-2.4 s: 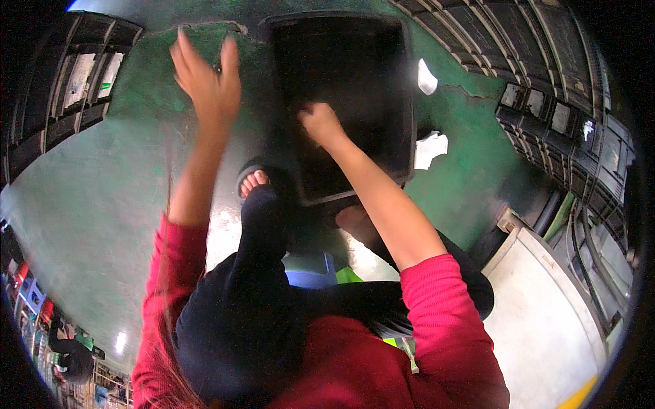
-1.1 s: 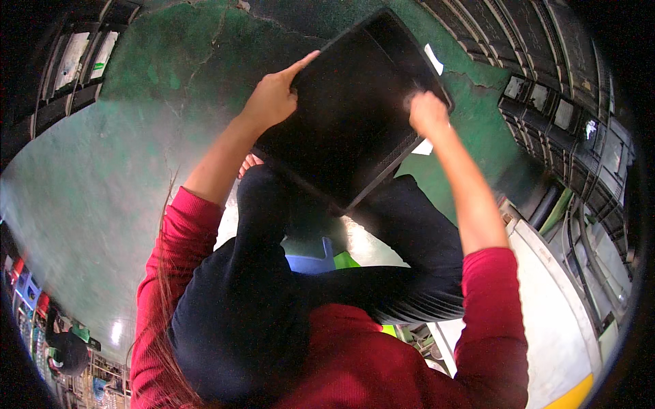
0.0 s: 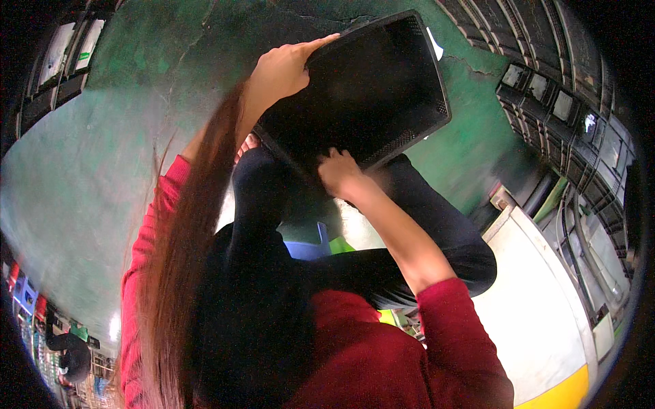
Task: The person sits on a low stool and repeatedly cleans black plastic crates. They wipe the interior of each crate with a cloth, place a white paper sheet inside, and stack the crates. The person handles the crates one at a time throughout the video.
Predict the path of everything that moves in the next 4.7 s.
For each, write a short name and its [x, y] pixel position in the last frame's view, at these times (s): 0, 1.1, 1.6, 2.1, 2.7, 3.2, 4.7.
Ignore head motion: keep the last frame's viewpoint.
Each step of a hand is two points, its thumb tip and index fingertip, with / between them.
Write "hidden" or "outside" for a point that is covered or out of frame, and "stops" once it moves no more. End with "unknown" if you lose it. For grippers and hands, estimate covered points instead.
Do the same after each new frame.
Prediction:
black plastic crate: [353, 100] [356, 102] [337, 59] [337, 49] stops
gray-brown cloth: [327, 164] [430, 100] [384, 107] [293, 83] [207, 110] outside [210, 5]
left hand: [299, 68]/[337, 36] [301, 71]/[339, 39] [264, 73]/[266, 28] [263, 35]/[297, 38] [184, 82]/[212, 91] unknown
right hand: [335, 180]/[329, 171] [416, 120]/[417, 118] [410, 117]/[393, 106] [482, 16]/outside unknown

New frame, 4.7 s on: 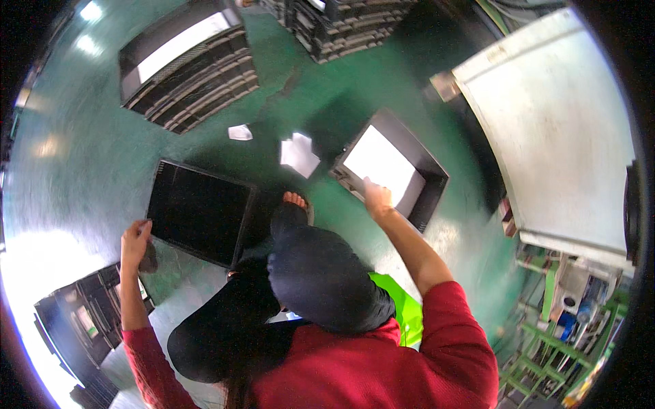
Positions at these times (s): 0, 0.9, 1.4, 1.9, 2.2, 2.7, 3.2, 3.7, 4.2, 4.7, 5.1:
gray-brown cloth: [147, 258] [162, 286] [160, 283] [213, 245] [212, 216] [152, 240] [157, 257] [202, 248] [209, 275] [212, 287] [214, 295]
white paper sheet: [379, 164] [373, 172] [397, 130] [295, 124] [250, 169] [189, 176] [188, 194] [214, 214] [234, 221] hidden hidden
white paper sheet: hidden hidden [388, 173] [388, 173] [388, 173] [381, 167] [424, 157] [231, 101] [164, 222] [176, 220] [184, 219]
left hand: [150, 222]/[147, 221] [162, 255]/[159, 255] [156, 251]/[155, 249] [233, 206]/[233, 174] [210, 164]/[208, 159] [138, 191]/[139, 198] [146, 221]/[157, 220] [195, 224]/[189, 231] [195, 247]/[180, 250] [214, 248]/[192, 248] [211, 246]/[193, 249]
right hand: [364, 195]/[367, 184] [378, 186]/[383, 177] [432, 130]/[426, 121] [323, 143]/[320, 120] [365, 160]/[374, 149] [374, 193]/[375, 176] [449, 170]/[444, 160] [314, 76]/[310, 75] [188, 226]/[191, 206] unknown

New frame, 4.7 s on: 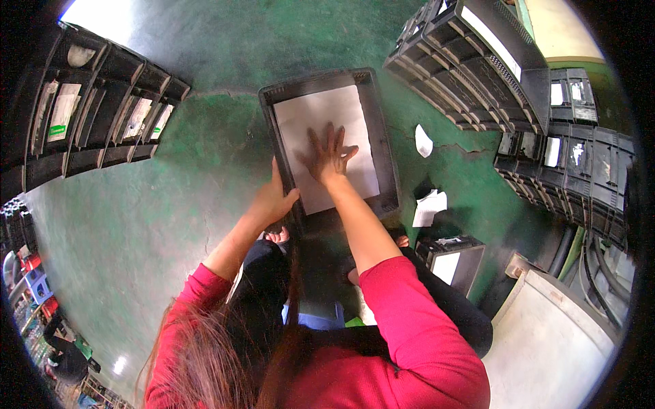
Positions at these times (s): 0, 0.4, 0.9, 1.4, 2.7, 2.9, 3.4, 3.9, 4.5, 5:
black plastic crate: [327, 148] [330, 146] [333, 153] [258, 8] hidden hidden hidden hidden hidden hidden
black plastic crate: [451, 263] [451, 263] [451, 263] [451, 263] [451, 263] [451, 263] [451, 263] [456, 268] [514, 221] [384, 134]
gray-brown cloth: [251, 219] [242, 227] [231, 235] [108, 239] hidden hidden [58, 193] [73, 199] [163, 250] [282, 214]
white paper sheet: [445, 267] [445, 267] [445, 267] [445, 267] [445, 267] [445, 267] [445, 267] [468, 264] hidden hidden
white paper label: hidden hidden hidden hidden hidden hidden hidden hidden [502, 287] [427, 168]
left hand: [299, 191]/[270, 159] [299, 187]/[268, 161] [235, 196]/[214, 186] [84, 209]/[73, 204] [33, 157]/[21, 160] [31, 154]/[20, 157] [50, 155]/[45, 164] [74, 151]/[68, 143] [174, 209]/[170, 189] [388, 193]/[342, 120]

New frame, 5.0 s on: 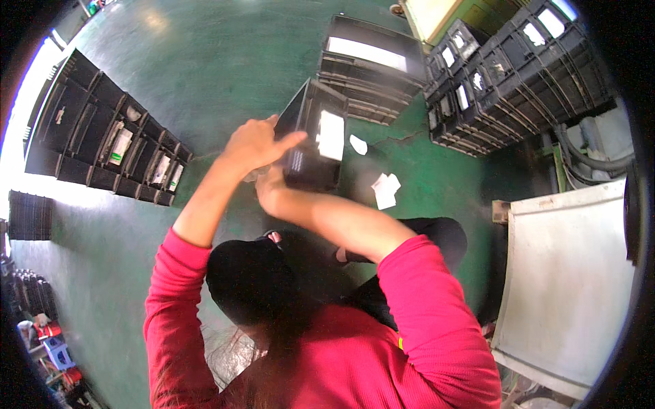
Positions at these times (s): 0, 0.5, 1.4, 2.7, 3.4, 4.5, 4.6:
black plastic crate: [310, 136] [288, 157] [267, 159] [257, 156] [278, 170] [311, 186] [311, 186]
gray-brown cloth: [254, 172] [247, 197] [225, 194] [216, 187] [241, 196] [312, 227] [311, 224]
white paper label: [331, 135] [302, 171] [277, 165] [327, 119] [380, 200] hidden hidden
left hand: [296, 139]/[271, 123] [273, 176]/[273, 157] [256, 159]/[246, 145] [249, 154]/[239, 127] [275, 175]/[272, 159] [319, 201]/[316, 204] [319, 199]/[316, 203]
right hand: [269, 193]/[268, 184] [259, 230]/[248, 229] [280, 139]/[281, 134] [360, 110]/[360, 105] [381, 206]/[392, 203] [329, 176]/[327, 166] [332, 173]/[329, 162]

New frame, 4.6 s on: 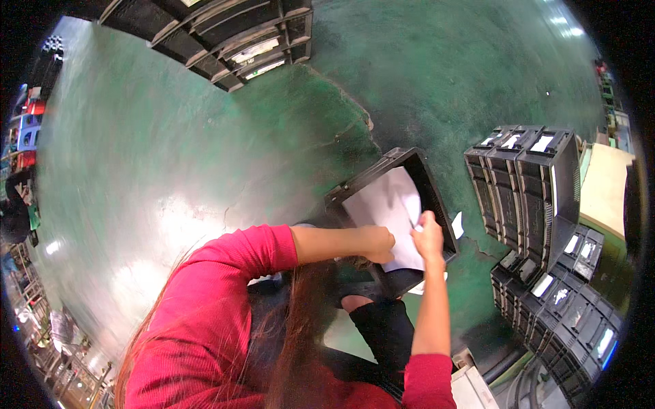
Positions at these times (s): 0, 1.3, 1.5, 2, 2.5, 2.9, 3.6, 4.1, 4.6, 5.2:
black plastic crate: [391, 220] [413, 244] [411, 229] [417, 231] [459, 226] [407, 206] [418, 253] [418, 253] [396, 211] [401, 206]
gray-brown cloth: [358, 264] [323, 184] [275, 182] [303, 161] [287, 144] [259, 102] [542, 190] [432, 216] [363, 165] [378, 164]
white paper sheet: [385, 212] [552, 189] [552, 189] [552, 189] [552, 189] [552, 189] [552, 189] [552, 189] [552, 189] hidden
left hand: [389, 255]/[381, 247] [364, 154]/[347, 147] [290, 154]/[297, 155] [270, 145]/[292, 145] [257, 82]/[256, 77] [206, 13]/[230, 32] unknown
right hand: [418, 229]/[426, 217] [427, 259]/[428, 262] [458, 252]/[449, 248] [443, 264]/[432, 252] [462, 244]/[472, 232] [383, 234]/[385, 229] [481, 195]/[478, 172] [463, 239]/[458, 235] [360, 176]/[373, 160] [371, 155]/[379, 151]

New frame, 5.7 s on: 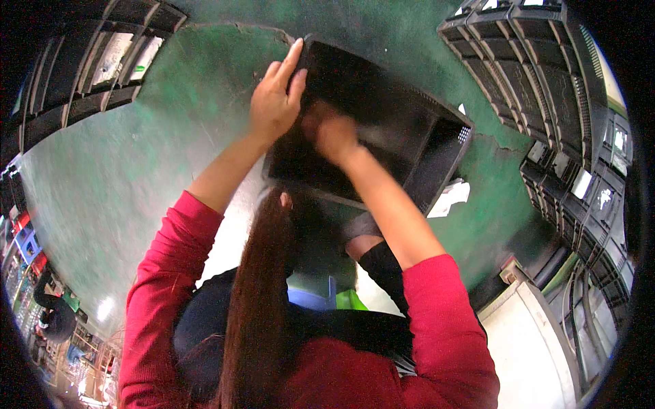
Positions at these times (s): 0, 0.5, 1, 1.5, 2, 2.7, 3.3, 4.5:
gray-brown cloth: [315, 121] [408, 116] [390, 151] [381, 111] [345, 106] [333, 89] [318, 113] [329, 110]
right hand: [322, 116]/[321, 109] [420, 123]/[420, 126] [375, 177]/[374, 172] [389, 120]/[391, 115] [357, 106]/[365, 97] [318, 86]/[328, 72] [308, 125]/[305, 109] [311, 154]/[307, 149]

